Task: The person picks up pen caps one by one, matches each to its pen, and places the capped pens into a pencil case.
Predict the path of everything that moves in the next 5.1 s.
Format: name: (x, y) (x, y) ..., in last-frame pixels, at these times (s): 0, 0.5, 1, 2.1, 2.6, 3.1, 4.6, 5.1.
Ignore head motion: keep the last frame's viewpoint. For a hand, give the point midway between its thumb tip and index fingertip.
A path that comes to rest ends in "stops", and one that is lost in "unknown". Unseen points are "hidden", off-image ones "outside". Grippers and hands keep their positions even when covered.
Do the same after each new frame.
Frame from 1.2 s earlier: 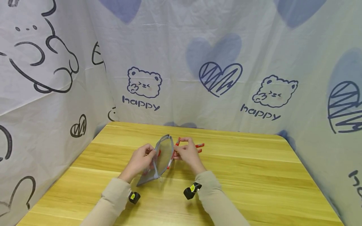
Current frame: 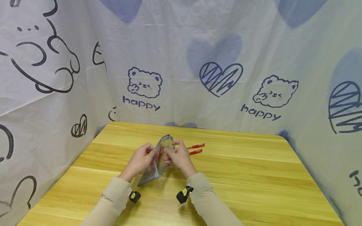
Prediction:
red capped pen: (188, 154) (188, 154) (188, 154) (188, 155) (189, 156) (196, 157) (201, 159) (201, 159)
right hand: (167, 145) (175, 145) (187, 146) (192, 147) (193, 147) (198, 148) (202, 150) (201, 151)

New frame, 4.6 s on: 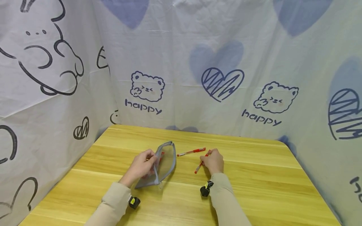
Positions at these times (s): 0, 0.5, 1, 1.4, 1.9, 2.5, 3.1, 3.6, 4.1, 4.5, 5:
red capped pen: (202, 163) (202, 163) (205, 162) (204, 159) (198, 156) (191, 156) (179, 156) (172, 160) (165, 162) hidden hidden
right hand: (203, 154) (202, 154) (204, 151) (205, 150) (198, 147) (193, 146) (181, 146) (175, 149) (171, 150) (173, 150) (180, 148)

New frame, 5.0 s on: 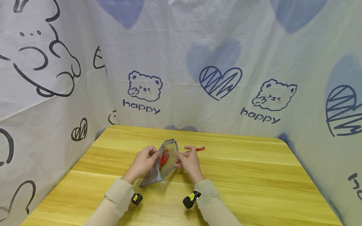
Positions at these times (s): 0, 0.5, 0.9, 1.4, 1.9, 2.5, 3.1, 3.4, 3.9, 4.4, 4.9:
right hand: (179, 147) (186, 147) (193, 146) (194, 145) (193, 145) (193, 145) (193, 147) (192, 148) (192, 149) (194, 147) (196, 146)

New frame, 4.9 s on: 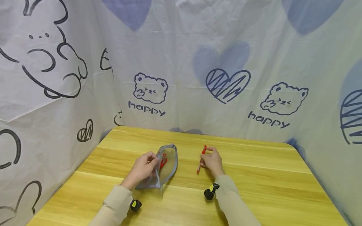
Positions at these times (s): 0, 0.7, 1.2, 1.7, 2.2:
red capped pen: (201, 159) (194, 160) (186, 159) (177, 161) (169, 164)
left hand: (158, 158) (159, 157) (163, 155) stops
right hand: (201, 150) (195, 150) (187, 149) (179, 150) (175, 151)

